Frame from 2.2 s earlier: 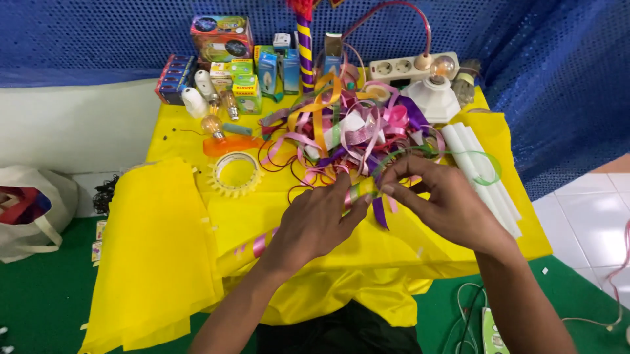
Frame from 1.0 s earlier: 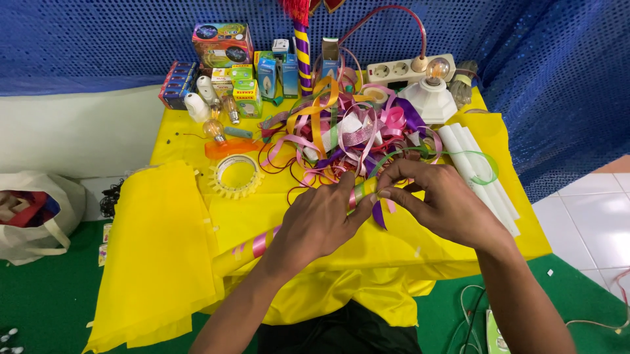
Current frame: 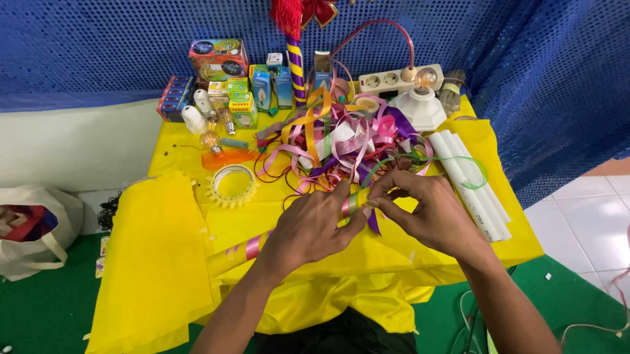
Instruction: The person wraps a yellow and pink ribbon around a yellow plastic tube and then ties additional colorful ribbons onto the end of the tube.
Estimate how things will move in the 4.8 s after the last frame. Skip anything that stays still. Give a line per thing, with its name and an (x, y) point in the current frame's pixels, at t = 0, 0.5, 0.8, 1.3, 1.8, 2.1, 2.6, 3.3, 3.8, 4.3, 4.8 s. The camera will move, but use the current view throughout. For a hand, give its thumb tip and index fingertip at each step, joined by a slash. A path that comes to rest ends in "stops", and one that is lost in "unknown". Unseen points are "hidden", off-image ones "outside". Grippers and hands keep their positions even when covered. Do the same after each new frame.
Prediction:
yellow tube wrapped with pink ribbon: (288, 231) (295, 227) (300, 225) (308, 222) (310, 218) stops
sheer green ribbon: (382, 163) (389, 162) (395, 162) (395, 168) (392, 170) stops
left hand: (366, 209)/(349, 209) (370, 208)/(348, 204) (374, 211)/(350, 204) (379, 205)/(357, 192) (378, 200)/(355, 189) (378, 199)/(360, 186) (375, 197)/(355, 188) (376, 198)/(356, 186) (382, 201)/(358, 188) stops
right hand: (374, 202)/(370, 195) (376, 201)/(375, 189) (377, 201)/(376, 193) (376, 191)/(377, 198) (393, 172)/(382, 192) (375, 184)/(378, 196) (384, 174)/(384, 195) (382, 180)/(378, 195) (374, 190)/(377, 191) stops

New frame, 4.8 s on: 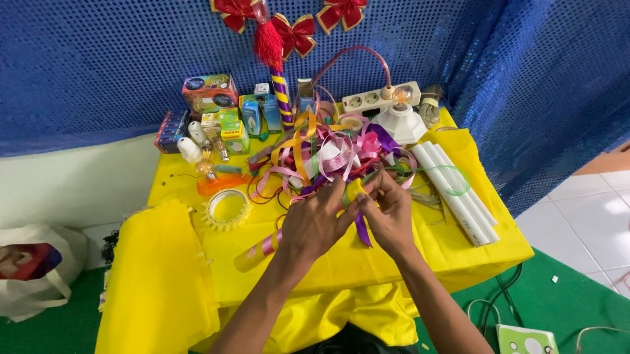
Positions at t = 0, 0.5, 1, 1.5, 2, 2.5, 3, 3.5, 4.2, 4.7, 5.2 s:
yellow tube wrapped with pink ribbon: (299, 225) (299, 224) (301, 224) (299, 223) (301, 224) (306, 227) (315, 219) (316, 226) (317, 238) (319, 248) (320, 262)
sheer green ribbon: (370, 176) (371, 175) (373, 176) (374, 174) (375, 174) (378, 174) (379, 175) (379, 183) (347, 255) (362, 260) (361, 241)
left hand: (365, 203)/(342, 196) (362, 204)/(341, 189) (364, 204)/(342, 191) (365, 203)/(341, 191) (366, 204)/(343, 188) (361, 203)/(345, 198) (347, 195)/(344, 195) (332, 199)/(341, 196) (343, 211)/(339, 218) (342, 203)/(347, 227) (332, 205)/(349, 233)
right hand: (361, 195)/(361, 195) (358, 194)/(362, 195) (361, 194)/(364, 194) (360, 193)/(361, 193) (358, 194)/(361, 195) (358, 189)/(363, 199) (336, 221)/(343, 201) (354, 228)/(355, 208) (377, 218)/(353, 200) (354, 222)/(358, 221) (353, 219)/(358, 218)

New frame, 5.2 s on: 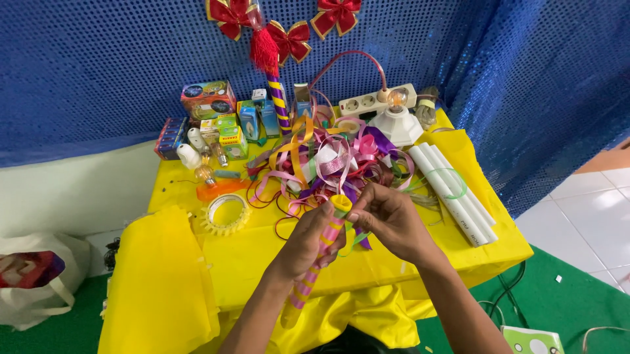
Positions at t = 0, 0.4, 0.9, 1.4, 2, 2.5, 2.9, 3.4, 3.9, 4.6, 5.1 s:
yellow tube wrapped with pink ribbon: (316, 260) (320, 261) (324, 240) (316, 255) (313, 261) (313, 252) (307, 238) (311, 243) (284, 246) (273, 250) (276, 252)
sheer green ribbon: (355, 239) (361, 245) (352, 243) (357, 256) (344, 227) (351, 253) (345, 246) (359, 263) (352, 265) (368, 253) (377, 248)
left hand: (327, 204)/(345, 232) (327, 203)/(349, 236) (342, 235)/(321, 201) (321, 229)/(320, 207) (295, 223)/(309, 203) (318, 234)/(304, 198) (330, 232)/(302, 211) (347, 245)/(343, 210) (349, 225)/(353, 198) (351, 228)/(351, 209) (346, 230)/(342, 214)
right hand: (347, 217)/(353, 216) (342, 225)/(333, 207) (333, 216)/(339, 205) (329, 223)/(334, 227) (323, 223)/(325, 229) (322, 236)/(322, 231) (339, 237)/(341, 224) (344, 236)/(349, 216) (352, 241)/(358, 200) (361, 224)/(353, 223) (377, 194)/(374, 192)

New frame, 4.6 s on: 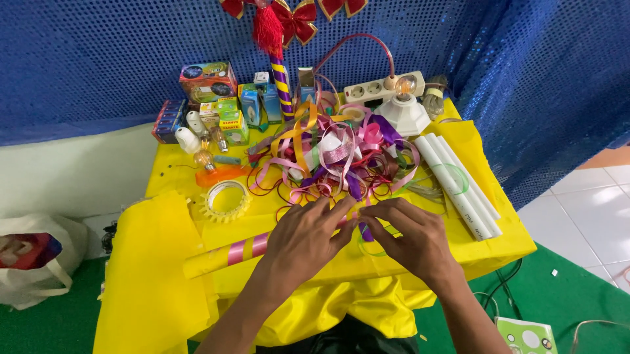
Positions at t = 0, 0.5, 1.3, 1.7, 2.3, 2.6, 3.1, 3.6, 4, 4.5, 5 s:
yellow tube wrapped with pink ribbon: (276, 241) (279, 243) (319, 253) (321, 243) (304, 223) (301, 218) (293, 218) (299, 231) (303, 230) stops
sheer green ribbon: (374, 246) (383, 241) (359, 239) (342, 231) (345, 247) (338, 242) (366, 250) (356, 270) stops
left hand: (357, 220)/(357, 200) (352, 222)/(347, 205) (350, 194)/(356, 194) (345, 189)/(342, 178) (329, 172)/(327, 160) (326, 172)/(321, 163) (324, 182)/(325, 183) (339, 219)/(344, 215) (340, 220)/(345, 218) (338, 222)/(343, 223) (340, 223)/(346, 225)
right hand: (367, 216)/(359, 215) (385, 186)/(382, 184) (370, 181)/(371, 177) (361, 198)/(361, 195) (338, 219)/(336, 214) (333, 224)/(330, 218) (386, 217)/(384, 216) (379, 228)/(375, 224) (372, 223)/(364, 206) (357, 224)/(350, 209) (354, 224)/(348, 208)

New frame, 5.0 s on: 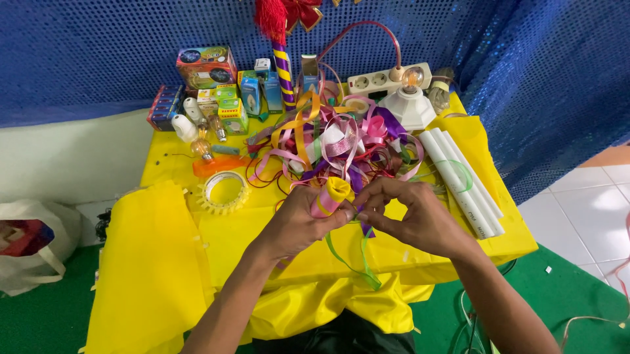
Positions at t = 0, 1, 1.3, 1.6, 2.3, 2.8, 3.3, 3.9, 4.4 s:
yellow tube wrapped with pink ribbon: (308, 226) (306, 222) (308, 225) (304, 231) (278, 235) (274, 236) (274, 238) (287, 232) (289, 233)
sheer green ribbon: (360, 267) (362, 264) (364, 264) (357, 275) (366, 265) (373, 261) stops
left hand: (343, 219)/(349, 221) (349, 211)/(349, 208) (356, 212)/(357, 210) (356, 211)/(357, 209) (359, 226)/(354, 198) (365, 228)/(357, 199) (373, 229)/(358, 200) (377, 228)/(359, 200) (379, 230)/(356, 208)
right hand: (358, 221)/(353, 205) (367, 219)/(361, 206) (359, 214)/(357, 206) (364, 213)/(361, 207) (384, 225)/(380, 223) (379, 228)/(379, 221) (382, 225)/(380, 217) (382, 223)/(388, 211) (383, 222)/(379, 220)

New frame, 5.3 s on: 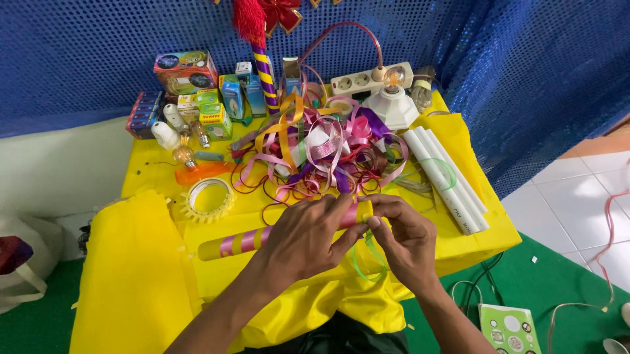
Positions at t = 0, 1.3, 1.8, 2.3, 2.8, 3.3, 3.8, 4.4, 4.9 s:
yellow tube wrapped with pink ribbon: (286, 231) (290, 234) (275, 198) (272, 188) (275, 189) (273, 194) stops
sheer green ribbon: (368, 262) (365, 264) (367, 247) (364, 238) (365, 240) stops
left hand: (365, 228)/(352, 207) (374, 221)/(354, 203) (347, 172)/(336, 156) (328, 156)/(316, 156) (329, 156)/(318, 156) (327, 162)/(318, 159) (327, 159)/(319, 151) (326, 162)/(319, 158) (329, 162)/(319, 159)
right hand: (370, 217)/(367, 220) (371, 208)/(366, 214) (353, 151)/(345, 171) (326, 144)/(326, 151) (333, 139)/(331, 156) (325, 150)/(328, 161) (329, 146)/(328, 161) (323, 148)/(324, 167) (327, 153)/(330, 161)

